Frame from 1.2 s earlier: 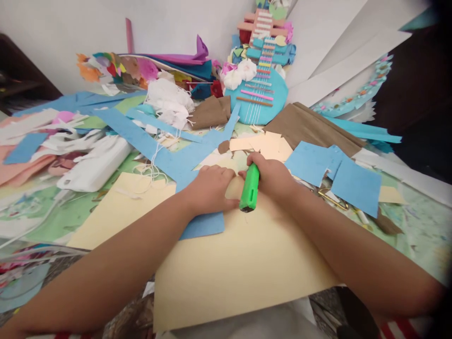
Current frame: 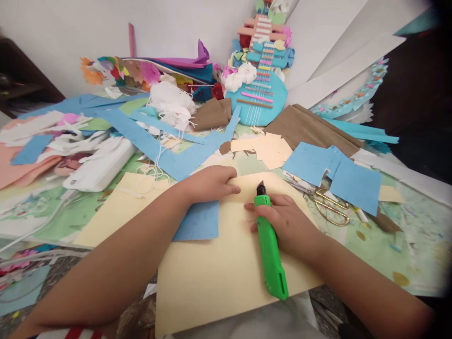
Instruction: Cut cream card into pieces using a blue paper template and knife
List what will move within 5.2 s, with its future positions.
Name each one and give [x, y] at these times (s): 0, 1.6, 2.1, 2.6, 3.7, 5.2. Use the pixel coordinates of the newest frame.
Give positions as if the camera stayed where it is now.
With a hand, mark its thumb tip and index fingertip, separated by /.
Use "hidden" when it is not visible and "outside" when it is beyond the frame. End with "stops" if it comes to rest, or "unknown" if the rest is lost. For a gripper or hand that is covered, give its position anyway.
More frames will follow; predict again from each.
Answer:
green utility knife: [270, 245] [295, 188] [324, 177] hidden [302, 183] [247, 187]
large cream card sheet: [237, 256] [246, 246] [262, 251] [261, 250] [250, 249] [242, 253]
blue paper template: [199, 220] [203, 217] [195, 200] [191, 194] [193, 195] [200, 222]
left hand: [239, 190]/[230, 188] [237, 186]/[231, 185] [253, 217]/[232, 191] [259, 241]/[238, 183] [259, 238]/[239, 185] [237, 219]/[229, 184]
right hand: [258, 222]/[247, 213] [288, 185]/[301, 174] [298, 177]/[313, 164] unknown

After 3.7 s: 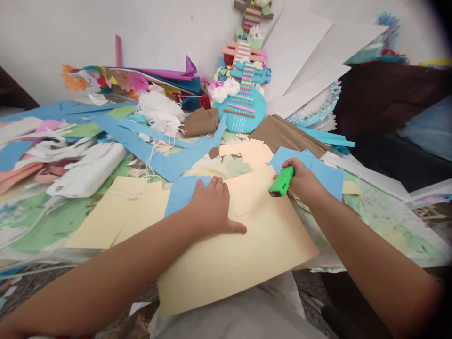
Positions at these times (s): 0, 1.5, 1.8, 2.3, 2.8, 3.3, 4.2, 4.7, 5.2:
green utility knife: [282, 181] [235, 187] [238, 185] [243, 174] [277, 158] [269, 168] [270, 176] [271, 175] [253, 186]
blue paper template: [185, 196] [192, 221] [191, 225] [193, 225] [194, 222] stops
left hand: [247, 231]/[228, 186] [227, 216]/[219, 185] [226, 213]/[223, 179] [225, 205]/[221, 185] [217, 184]/[216, 185] stops
right hand: [279, 179]/[283, 167] [240, 185]/[236, 169] [236, 180]/[238, 166] [237, 169]/[246, 156] [248, 162]/[247, 161] [243, 177]/[243, 176] [237, 180]/[239, 180] [238, 174]/[241, 171] [235, 179]/[232, 174]

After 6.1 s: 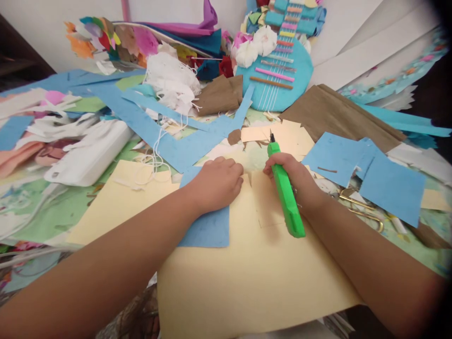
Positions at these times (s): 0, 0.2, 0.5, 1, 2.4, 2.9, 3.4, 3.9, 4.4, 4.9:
green utility knife: [285, 190] [281, 189] [277, 189] [279, 189] hidden hidden hidden [326, 314] [330, 262] [332, 301]
large cream card sheet: [253, 262] [252, 262] [253, 265] [252, 265] [255, 273] [254, 269] [234, 239] [243, 218] [259, 236] [264, 261]
blue paper template: [208, 225] [208, 227] [200, 207] [200, 207] [201, 205] [207, 220] [187, 204] [182, 201] [188, 235] [198, 251]
small cream card rectangle: [272, 200] [270, 199] [267, 199] [268, 199] hidden hidden [375, 173] stops
left hand: [242, 178]/[237, 180] [246, 185]/[239, 177] [262, 232]/[244, 171] [262, 232]/[245, 172] [261, 232]/[246, 172] [253, 201]/[239, 181] [221, 153]/[211, 158] [188, 142]/[181, 148] [194, 153]/[186, 162] unknown
right hand: [274, 163]/[264, 167] [268, 174]/[260, 167] stops

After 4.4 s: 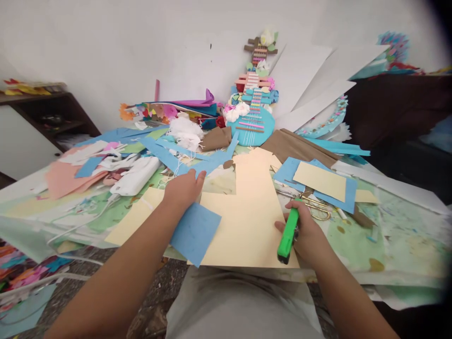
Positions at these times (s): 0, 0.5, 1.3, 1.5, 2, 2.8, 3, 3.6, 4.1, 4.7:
green utility knife: [289, 234] [287, 252] [285, 254] [287, 256] [299, 252] [249, 243] [249, 242] [267, 260] [266, 272] [298, 249]
large cream card sheet: [244, 222] [246, 235] [253, 240] [255, 239] [264, 242] [261, 230] [261, 229] [271, 237] [278, 235] [272, 244]
blue paper template: [195, 232] [205, 211] [215, 266] [216, 255] [227, 234] [223, 223] [223, 222] [235, 242] [238, 245] [241, 243]
left hand: [201, 171]/[195, 179] [214, 137]/[216, 148] [221, 269]/[219, 229] [224, 250]/[225, 221] [231, 234]/[234, 212] [227, 227]/[227, 209] [226, 226]/[226, 209] [238, 246]/[235, 223] [242, 251]/[237, 227] [243, 253]/[238, 228]
right hand: [277, 223]/[282, 211] [281, 243]/[275, 221] [272, 245]/[271, 221] [275, 246]/[270, 223] [285, 246]/[275, 219] [238, 235]/[235, 220] [237, 239]/[235, 225] [254, 259]/[250, 245] [260, 261]/[252, 250] [278, 238]/[279, 220]

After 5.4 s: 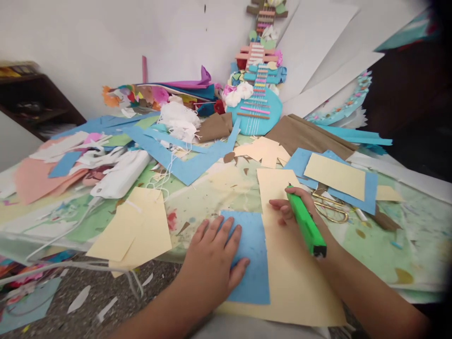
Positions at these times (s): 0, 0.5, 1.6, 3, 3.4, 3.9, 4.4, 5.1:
green utility knife: [305, 222] hidden [294, 159] [300, 233] [327, 212] [324, 190] [357, 201] [315, 174]
large cream card sheet: [290, 266] [295, 263] [293, 240] [282, 217] [286, 236] [291, 246] stops
blue paper template: [247, 259] [247, 259] [251, 238] [252, 240] [252, 238] [252, 248] stops
left hand: [247, 258]/[241, 230] [246, 257]/[240, 231] [248, 234]/[242, 214] [249, 238]/[243, 216] [249, 236]/[247, 212] [255, 226]/[252, 218] [256, 226]/[257, 209] [256, 226]/[258, 211]

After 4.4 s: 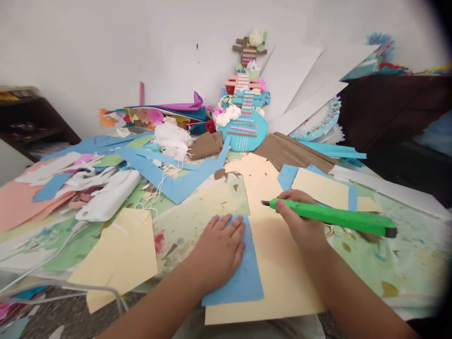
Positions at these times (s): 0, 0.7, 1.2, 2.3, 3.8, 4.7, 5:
green utility knife: [331, 216] [295, 190] [301, 212] [297, 221] [290, 231] [299, 243] [306, 259]
right hand: [277, 202]/[282, 206] [281, 186]/[270, 187] [271, 201]/[266, 195] [260, 211]/[262, 210] [253, 217]/[258, 213] [256, 229]/[262, 230] [258, 238]/[262, 236]

